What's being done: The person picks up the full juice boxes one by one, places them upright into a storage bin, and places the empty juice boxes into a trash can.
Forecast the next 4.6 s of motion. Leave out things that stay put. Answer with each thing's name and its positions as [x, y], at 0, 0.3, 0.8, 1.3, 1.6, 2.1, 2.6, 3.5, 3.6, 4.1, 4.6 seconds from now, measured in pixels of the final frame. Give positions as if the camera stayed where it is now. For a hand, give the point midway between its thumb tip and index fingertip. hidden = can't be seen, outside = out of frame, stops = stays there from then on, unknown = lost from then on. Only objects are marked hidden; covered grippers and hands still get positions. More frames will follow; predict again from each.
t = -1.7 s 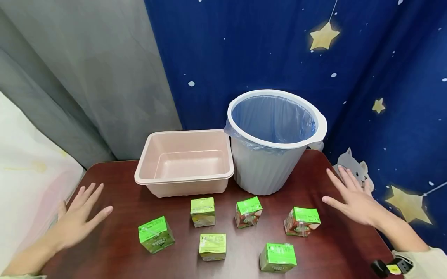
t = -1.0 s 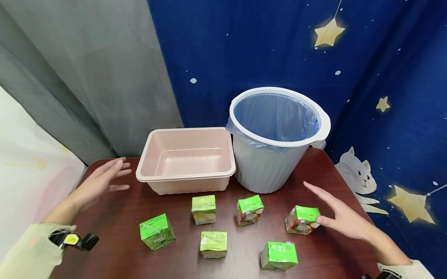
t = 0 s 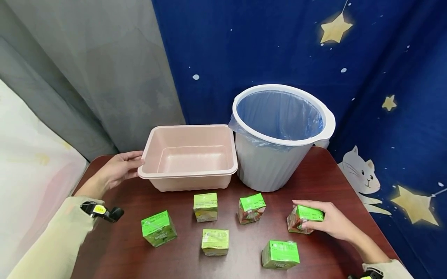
red and green juice box: [305, 219] [305, 218] [305, 203] [282, 184] [259, 168] [213, 144] [184, 130] [180, 140] [181, 143] [186, 149] [187, 151]
right hand: [295, 213] [295, 212] [294, 193] [268, 173] [242, 157] [192, 134] [162, 121] [166, 134] [168, 136] [175, 142] [176, 144]

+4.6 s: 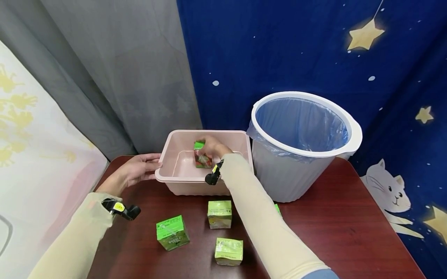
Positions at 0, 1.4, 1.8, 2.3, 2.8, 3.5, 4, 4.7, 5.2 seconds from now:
green juice box: [298, 270] [298, 270] [298, 270] [298, 270] [298, 270] [298, 270] [298, 270] [299, 258] [297, 226]
right hand: [192, 148] [186, 141] [200, 174] [248, 211] [288, 251] [286, 264] [283, 263] [283, 251] [281, 219]

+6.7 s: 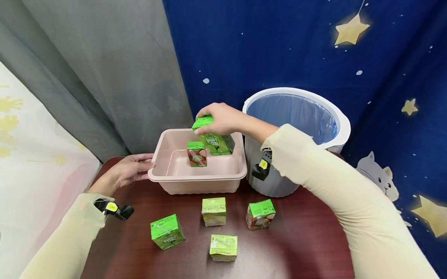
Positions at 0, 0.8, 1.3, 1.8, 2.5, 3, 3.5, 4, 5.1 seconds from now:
green juice box: [214, 136] [207, 138] [209, 140] [212, 147] [216, 152] stops
right hand: [192, 128] [188, 132] [200, 135] [209, 144] [211, 148] [210, 149] [210, 149] [209, 149] [196, 145]

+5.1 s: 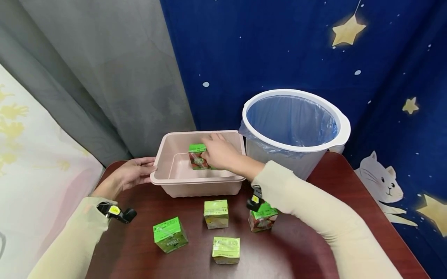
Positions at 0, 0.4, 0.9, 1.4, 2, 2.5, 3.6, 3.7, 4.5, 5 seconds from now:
red and green juice box: [263, 218] [263, 218] [263, 218] [263, 218] [263, 218] [261, 216] [260, 218] [261, 217] [266, 210] [264, 203]
right hand: [197, 147] [206, 162] [232, 181] [258, 196] [263, 208] [252, 213] [249, 215] [248, 213] [253, 200] [251, 193]

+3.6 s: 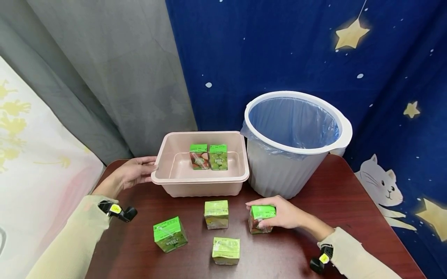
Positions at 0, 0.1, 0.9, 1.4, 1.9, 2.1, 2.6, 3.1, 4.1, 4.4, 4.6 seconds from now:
red and green juice box: [262, 219] [262, 218] [269, 211] [267, 204] [261, 192] [254, 184] [234, 161] [213, 145] [203, 152] [205, 158] [208, 162]
right hand: [249, 216] [249, 214] [253, 201] [252, 194] [245, 179] [239, 172] [218, 146] [194, 134] [188, 148] [193, 155] [195, 156]

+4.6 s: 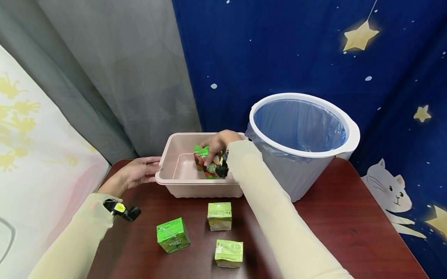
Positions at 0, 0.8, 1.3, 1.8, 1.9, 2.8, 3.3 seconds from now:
right hand: [199, 157] [200, 173] [201, 171] [191, 156] [188, 156] [224, 188] [270, 198]

